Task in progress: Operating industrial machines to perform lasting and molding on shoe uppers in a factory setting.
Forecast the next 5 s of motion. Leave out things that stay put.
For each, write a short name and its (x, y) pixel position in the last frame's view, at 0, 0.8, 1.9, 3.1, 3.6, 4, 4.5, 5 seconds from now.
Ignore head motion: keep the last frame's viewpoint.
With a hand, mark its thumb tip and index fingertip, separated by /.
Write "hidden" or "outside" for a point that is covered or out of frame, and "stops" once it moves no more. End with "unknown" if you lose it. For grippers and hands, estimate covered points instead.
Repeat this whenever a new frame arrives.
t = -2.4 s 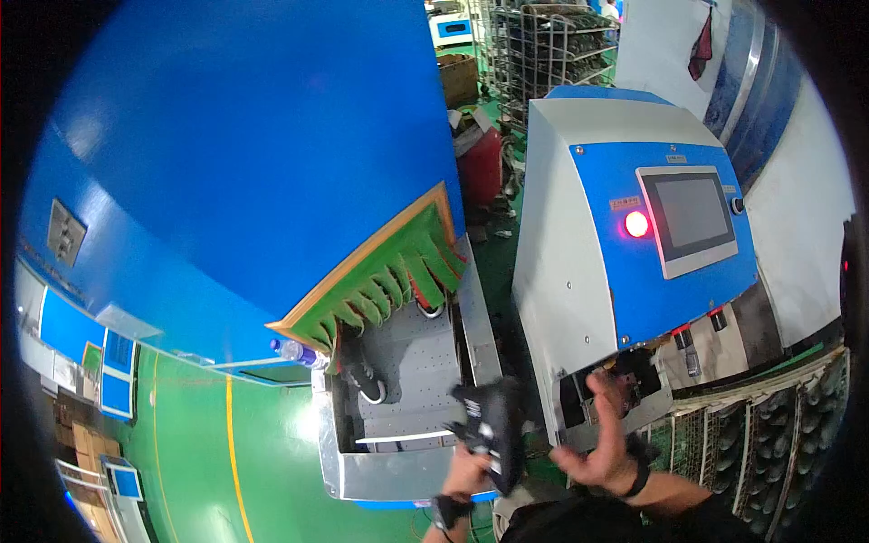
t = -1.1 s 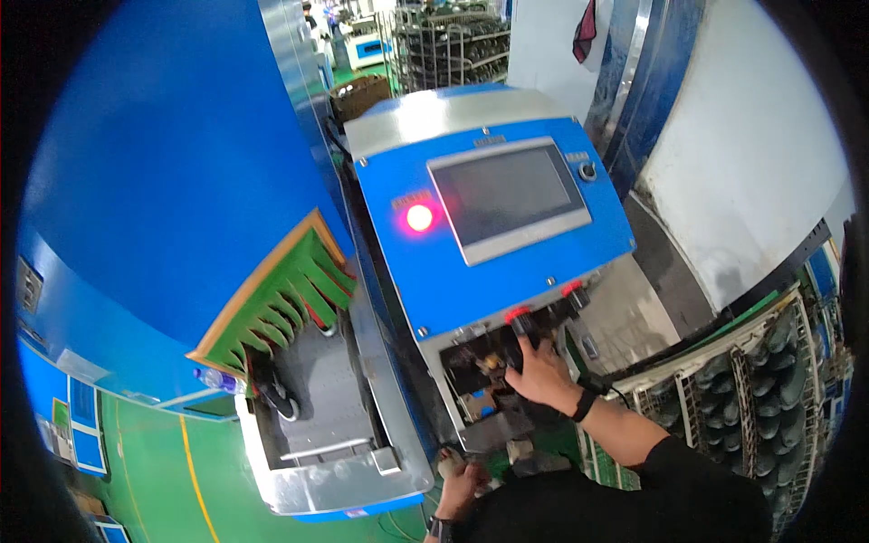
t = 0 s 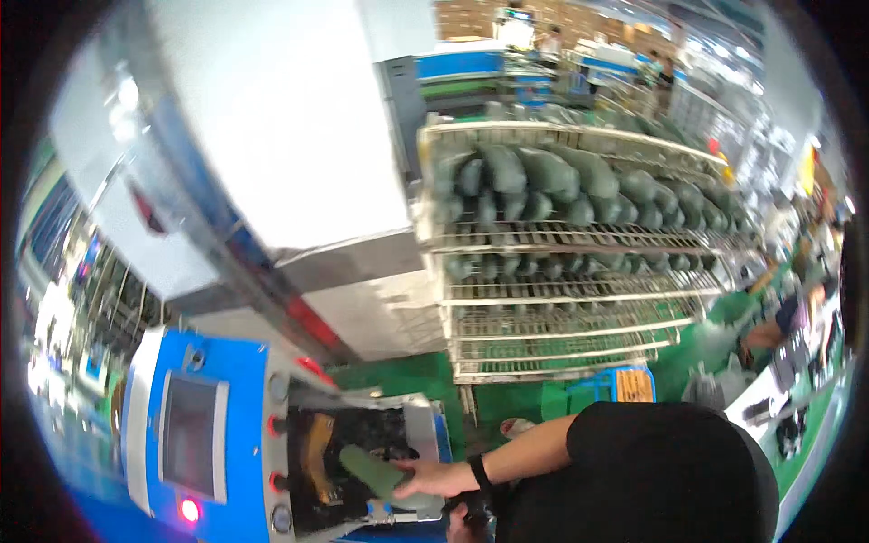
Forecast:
black sneaker with white logo: (475, 513) (545, 399) outside hidden outside stops
black sneaker with white logo: outside outside outside hidden (483, 430) (419, 422) (396, 430) (401, 426)
left hand: (448, 494)/(455, 481) (527, 426)/(514, 425) outside (391, 450)/(385, 446) (488, 494)/(497, 504) (435, 501)/(448, 500) (417, 495)/(427, 490) (421, 496)/(438, 483)
right hand: (397, 493)/(384, 468) (626, 324)/(628, 323) outside/(243, 529) outside/(344, 527) (445, 430)/(422, 429) (389, 457)/(342, 439) (368, 462)/(329, 446) (405, 468)/(367, 454)

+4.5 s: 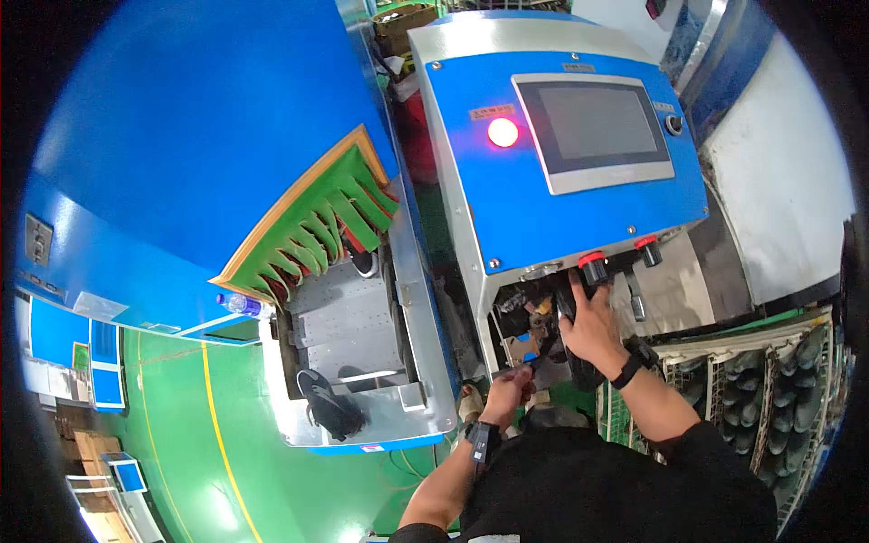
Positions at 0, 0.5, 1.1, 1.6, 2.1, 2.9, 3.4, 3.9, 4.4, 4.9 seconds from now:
black sneaker with white logo: (331, 407) (331, 407) hidden hidden hidden (344, 491) outside hidden hidden hidden
black sneaker with white logo: (577, 326) (597, 342) (506, 430) (551, 438) (525, 448) (375, 465) outside hidden hidden hidden
black sneaker with white logo: (363, 258) (363, 258) (363, 258) (363, 258) (363, 258) (363, 258) (363, 258) (363, 258) (367, 286) (524, 384)
left hand: (526, 369)/(533, 378) (546, 386)/(553, 395) (527, 436)/(528, 429) (570, 455)/(560, 450) (519, 479)/(504, 462) (383, 503)/(373, 503) outside (391, 370)/(380, 360) (367, 301)/(361, 299) (479, 386)/(482, 376)
right hand: (568, 320)/(576, 275) (582, 369)/(603, 334) (573, 397)/(587, 362) (643, 537)/outside (625, 517)/(631, 517) (583, 395)/(583, 376) (548, 404)/(539, 390) (520, 255)/(528, 205) (484, 269)/(503, 227) (518, 405)/(558, 324)

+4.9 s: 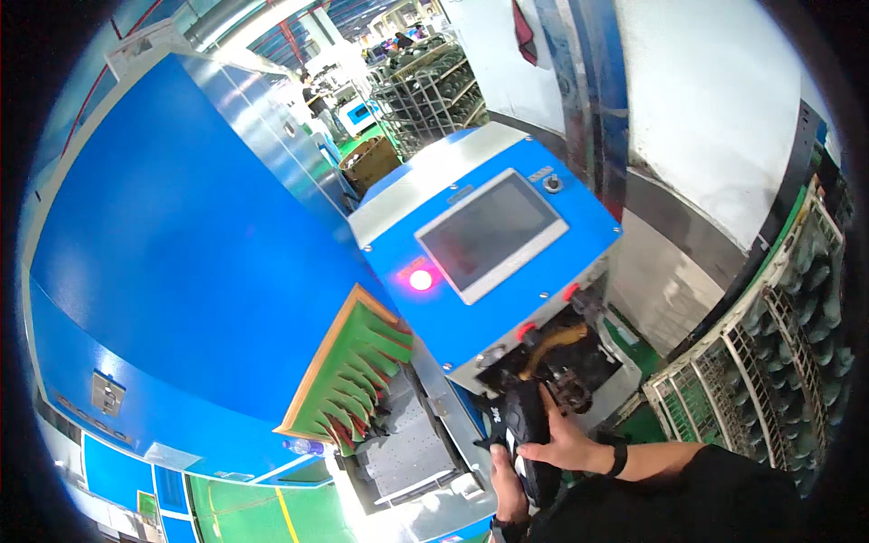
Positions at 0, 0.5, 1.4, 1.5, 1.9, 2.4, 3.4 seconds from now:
black sneaker with white logo: (523, 437) (636, 403) (561, 370) (563, 362) (567, 374) (575, 445) (639, 475)
green shoe last: hidden (602, 402) hidden hidden hidden (568, 371) (719, 462)
left hand: (505, 453)/(509, 445) (574, 447)/(581, 458) (544, 472)/(549, 472) (540, 460)/(550, 464) (560, 444)/(566, 443) (592, 389)/(585, 382) (622, 479)/(617, 478)
right hand: (520, 455)/(537, 381) (640, 392)/(625, 362) (561, 387)/(563, 343) (561, 386)/(565, 341) (569, 403)/(593, 353) (575, 434)/(584, 401) (696, 492)/(719, 475)

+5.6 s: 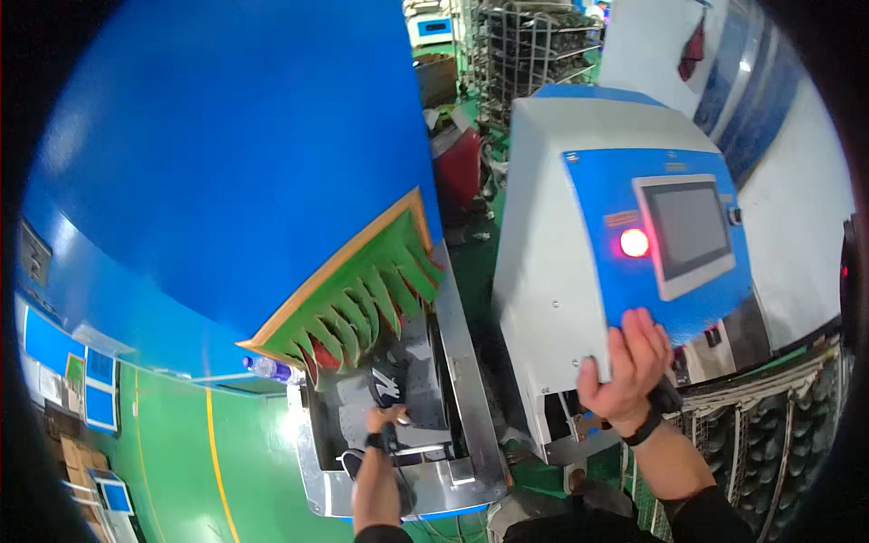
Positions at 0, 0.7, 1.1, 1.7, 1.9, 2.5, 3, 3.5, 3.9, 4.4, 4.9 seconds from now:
black sneaker with white logo: (380, 481) (380, 481) (380, 481) (380, 481) (380, 481) (380, 481) (380, 481) (380, 481) (383, 518) hidden hidden
black sneaker with white logo: (388, 380) (643, 484) (674, 431) (634, 386) (641, 379) (628, 499) (620, 487) (501, 505) (407, 514) hidden hidden
green shoe last: hidden (584, 476) (644, 413) (640, 414) (639, 415) (635, 415) (694, 452) hidden hidden hidden hidden
left hand: (395, 406)/(386, 407) (611, 503)/(591, 478) (623, 475)/(620, 487) (577, 440)/(581, 445) (574, 450)/(579, 457) (599, 471)/(604, 479) (586, 488)/(582, 488) (468, 528)/(456, 521) (421, 529)/(409, 532) unknown
right hand: (598, 358)/(618, 327) (635, 465)/(621, 471) (671, 423)/(673, 385) (623, 396)/(638, 353) (625, 400)/(643, 361) (637, 452)/(644, 422) (696, 467)/(689, 460) (692, 445)/(690, 449) (611, 438)/(604, 432) (566, 466)/(559, 459) (607, 340)/(625, 294)

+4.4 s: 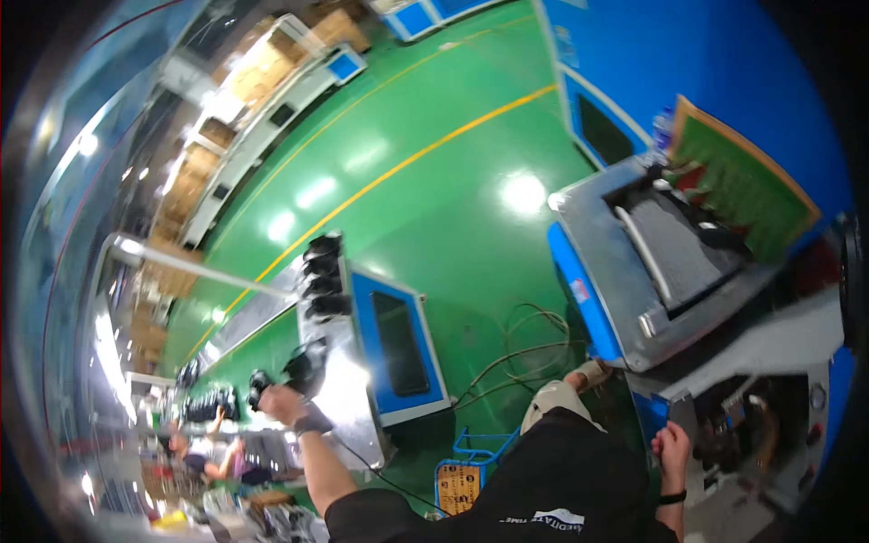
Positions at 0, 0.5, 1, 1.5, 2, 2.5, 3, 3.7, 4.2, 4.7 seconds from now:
black sneaker with white logo: (720, 238) (720, 238) (737, 260) (727, 417) (705, 513) (739, 491) (743, 459) (672, 480) (660, 432) (656, 413)
green shoe last: hidden hidden hidden hidden hidden hidden hidden (738, 458) outside hidden
left hand: (275, 395)/(272, 396) (675, 279)/(686, 262) (722, 274)/(709, 281) (688, 413)/(688, 405) (695, 468)/(677, 467) (681, 443)/(667, 440) (682, 420)/(674, 416) (694, 455)/(669, 480) (677, 423)/(664, 416) (659, 370)/(653, 373)

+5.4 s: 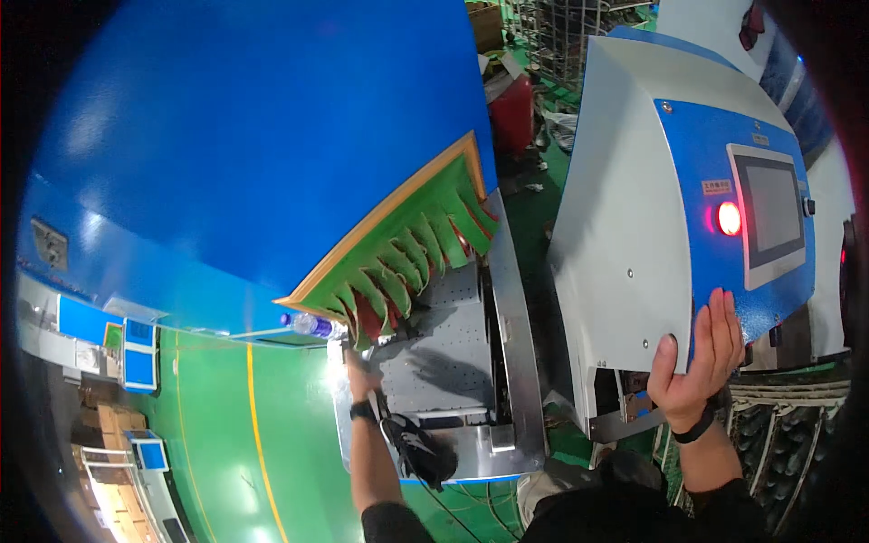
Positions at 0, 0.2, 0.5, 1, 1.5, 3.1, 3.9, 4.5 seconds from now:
black sneaker with white logo: (421, 451) (421, 451) (421, 451) (421, 451) (421, 451) hidden hidden (402, 429)
black sneaker with white logo: hidden (419, 322) (491, 354) (657, 470) (717, 427) (627, 473) (646, 465) (434, 425)
green shoe last: hidden hidden (467, 314) (620, 455) (694, 408) (680, 405) hidden hidden
left hand: (387, 364)/(370, 347) (404, 348)/(395, 349) (490, 389)/(501, 385) (638, 495)/(626, 458) (658, 485)/(656, 490) (624, 475)/(631, 464) (623, 483)/(611, 474) (446, 460)/(433, 461)
right hand: (679, 338)/(711, 301) (674, 344)/(709, 310) (657, 381)/(691, 349) (667, 450)/(651, 454) (724, 420)/(731, 374) (674, 433)/(675, 403) (717, 496)/(718, 487) (678, 435)/(673, 432)

